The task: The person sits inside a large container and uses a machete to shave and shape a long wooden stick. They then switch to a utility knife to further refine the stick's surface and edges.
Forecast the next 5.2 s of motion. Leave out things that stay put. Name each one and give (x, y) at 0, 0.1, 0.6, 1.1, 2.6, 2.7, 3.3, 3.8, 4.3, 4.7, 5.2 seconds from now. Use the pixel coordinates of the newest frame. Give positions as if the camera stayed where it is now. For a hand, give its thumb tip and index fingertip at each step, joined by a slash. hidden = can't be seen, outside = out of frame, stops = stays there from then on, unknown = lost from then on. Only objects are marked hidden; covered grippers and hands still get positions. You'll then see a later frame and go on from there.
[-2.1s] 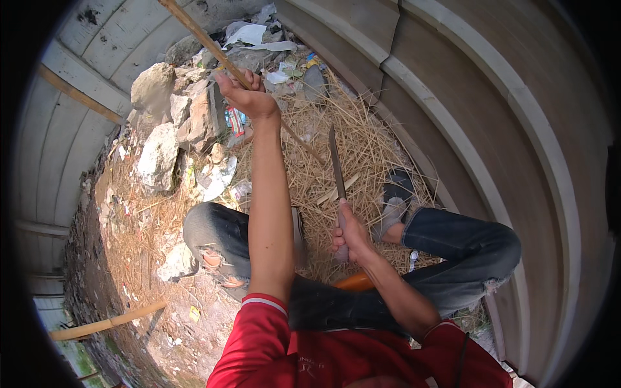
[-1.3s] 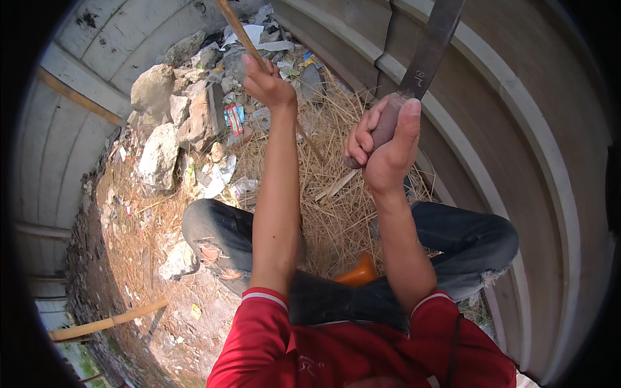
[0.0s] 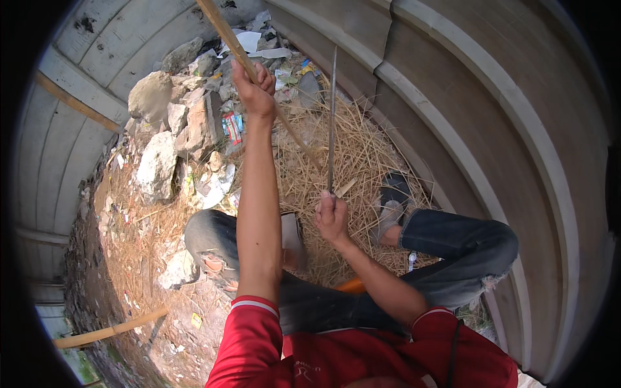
long bamboo strip: (255, 78) (256, 96) (263, 93) (230, 92) (231, 90) (225, 93) (214, 94) (213, 92) (216, 92) (209, 92) (213, 95)
machete with wooden handle: (332, 141) (326, 187) (312, 187) (345, 124) (329, 143) (319, 203) (324, 203) (300, 188) (339, 139) (325, 106) (311, 159)
left hand: (227, 61)/(257, 81) (221, 65)/(251, 85) (222, 72)/(251, 85) (206, 85)/(235, 93) (199, 80)/(226, 87) (199, 82)/(224, 89) (188, 98)/(215, 97) (189, 97)/(222, 97) (194, 93)/(224, 92) (192, 98)/(224, 96) (192, 99)/(225, 97)
right hand: (331, 193)/(324, 208) (328, 204)/(328, 225) (326, 207)/(323, 224) (324, 188)/(319, 201) (321, 200)/(315, 218) (327, 214)/(322, 234) (324, 210)/(319, 231) (322, 213)/(318, 232) (324, 200)/(317, 217) (323, 167)/(314, 194) (315, 200)/(313, 219)

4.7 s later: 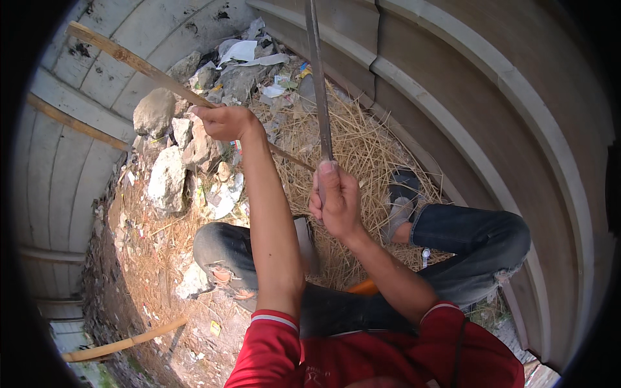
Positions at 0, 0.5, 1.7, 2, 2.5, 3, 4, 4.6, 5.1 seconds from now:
long bamboo strip: (207, 104) (211, 106) (207, 118) (232, 99) (231, 102) (219, 111) (208, 117) (232, 105) (236, 106)
machete with wooden handle: (322, 107) (317, 161) (335, 117) (315, 193) (331, 154) (323, 150) (330, 202) (406, 118) (393, 111)
left hand: (190, 111)/(223, 106) (190, 112)/(223, 107) (190, 109)/(213, 119) (208, 94)/(234, 110) (214, 91)/(238, 111) (202, 100)/(227, 116) (196, 107)/(222, 122) (216, 89)/(239, 118) (236, 84)/(247, 119)
right hand: (325, 170)/(319, 197) (324, 203)/(323, 222) (343, 156)/(337, 182) (331, 211)/(333, 231) (331, 208)/(329, 221) (318, 206)/(317, 218) (330, 218)/(331, 235) (360, 195)/(347, 218) (353, 193)/(336, 214)

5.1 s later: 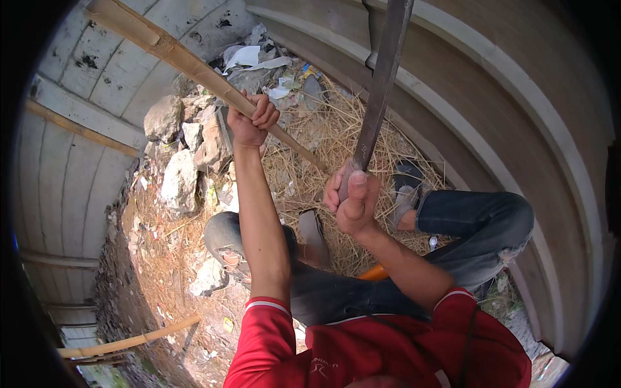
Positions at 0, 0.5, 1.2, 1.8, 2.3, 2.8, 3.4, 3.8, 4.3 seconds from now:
long bamboo strip: (241, 104) (215, 113) (224, 102) (211, 109) (211, 114) (217, 115) (211, 138) (223, 145) (227, 145)
machete with wooden handle: (379, 97) (329, 185) (316, 142) (307, 153) (319, 163) (327, 177) (327, 187) (333, 195) (329, 199)
left hand: (239, 85)/(251, 115) (212, 115)/(240, 115) (217, 100)/(247, 106) (208, 109)/(236, 114) (202, 114)/(231, 118) (205, 113)/(234, 118) (192, 141)/(225, 140) (191, 150)/(226, 141) (193, 136)/(223, 139)
right hand: (347, 173)/(335, 196) (339, 195)/(344, 218) (327, 169)/(326, 193) (320, 195)/(323, 211) (329, 196)/(330, 209) (332, 194)/(335, 215) (331, 197)/(335, 219) (339, 209)/(343, 229) (332, 210)/(337, 229)

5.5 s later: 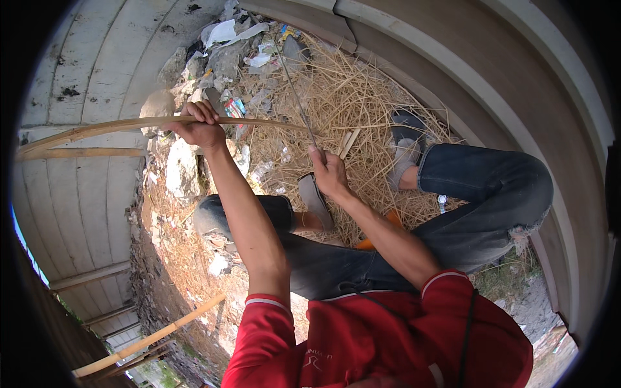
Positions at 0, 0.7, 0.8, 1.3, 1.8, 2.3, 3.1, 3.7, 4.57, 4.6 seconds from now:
long bamboo strip: (189, 119) (189, 115) (191, 119) (180, 118) (166, 103) (213, 111) (181, 93) (182, 83) (192, 76) (193, 76)
machete with wooden handle: (303, 114) (317, 161) (327, 161) (332, 160) (336, 155) outside (344, 160) (332, 177) outside outside
left hand: (159, 132)/(199, 119) (152, 127)/(189, 113) (152, 131)/(189, 116) (156, 129)/(188, 109) (99, 70)/(113, 65) (110, 42)/(111, 42) (109, 50)/(118, 55) (114, 42)/(126, 45) (97, 56)/(136, 45) (98, 55)/(137, 42)
right hand: (312, 154)/(316, 169) (323, 177)/(326, 195) (326, 174)/(328, 196) (334, 173)/(343, 190) (343, 163)/(353, 176) (365, 60)/(310, 110) (342, 163)/(342, 185) (323, 175)/(327, 194) (374, 12)/(320, 107) outside/(330, 78)

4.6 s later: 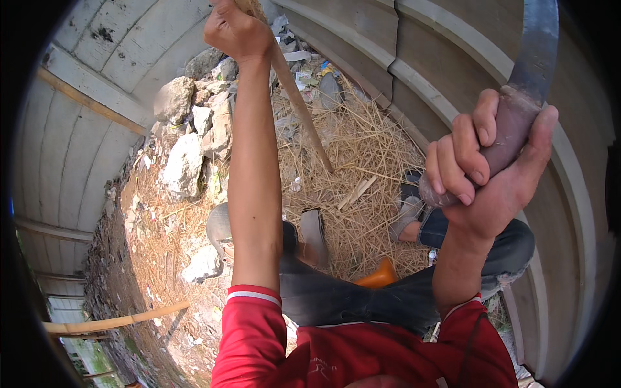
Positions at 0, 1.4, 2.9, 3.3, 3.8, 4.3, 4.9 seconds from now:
long bamboo strip: (285, 80) (266, 82) (293, 64) (267, 77) (276, 65) (268, 72) (294, 72)
machete with wooden handle: (527, 82) (361, 225) hidden (399, 123) (373, 195) (324, 178) (345, 189)
left hand: outside/(243, 14) (212, 1)/(230, 23) unknown
right hand: (530, 125)/(468, 151) (360, 227)/(356, 245) (554, 125)/(485, 149) (421, 142)/(396, 176) (375, 195)/(368, 219) (357, 203)/(349, 231) (357, 214)/(352, 234)

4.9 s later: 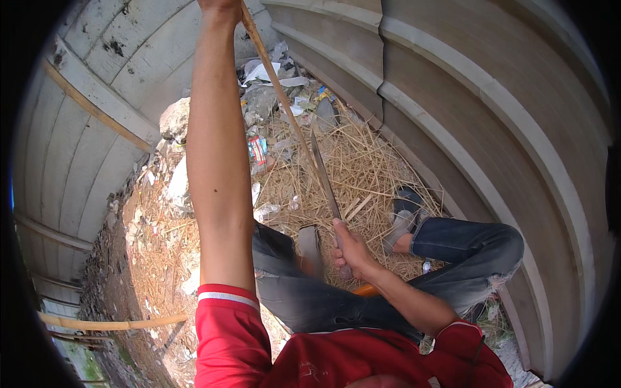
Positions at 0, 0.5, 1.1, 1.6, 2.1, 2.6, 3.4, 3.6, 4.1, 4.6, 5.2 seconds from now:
long bamboo strip: (281, 97) (249, 99) (244, 105) (264, 102) (253, 105) (238, 102) (258, 104) (258, 100) (240, 101) (245, 100) (233, 110)
machete with wooden handle: (331, 201) (426, 104) (368, 176) (560, 79) (468, 40) (348, 178) (490, 62) (445, 125) (429, 92) (346, 145) (357, 198)
left hand: outside outside outside outside outside outside outside outside outside outside (131, 30)/(153, 12)
right hand: (342, 223)/(339, 243) (412, 134)/(394, 162) (355, 225)/(354, 228) (574, 88)/(494, 52) (500, 35)/(432, 60) (359, 185)/(357, 207) (524, 71)/(459, 81) (398, 155)/(358, 178) (440, 109)/(398, 130) (347, 162)/(343, 185) (353, 210)/(350, 224)

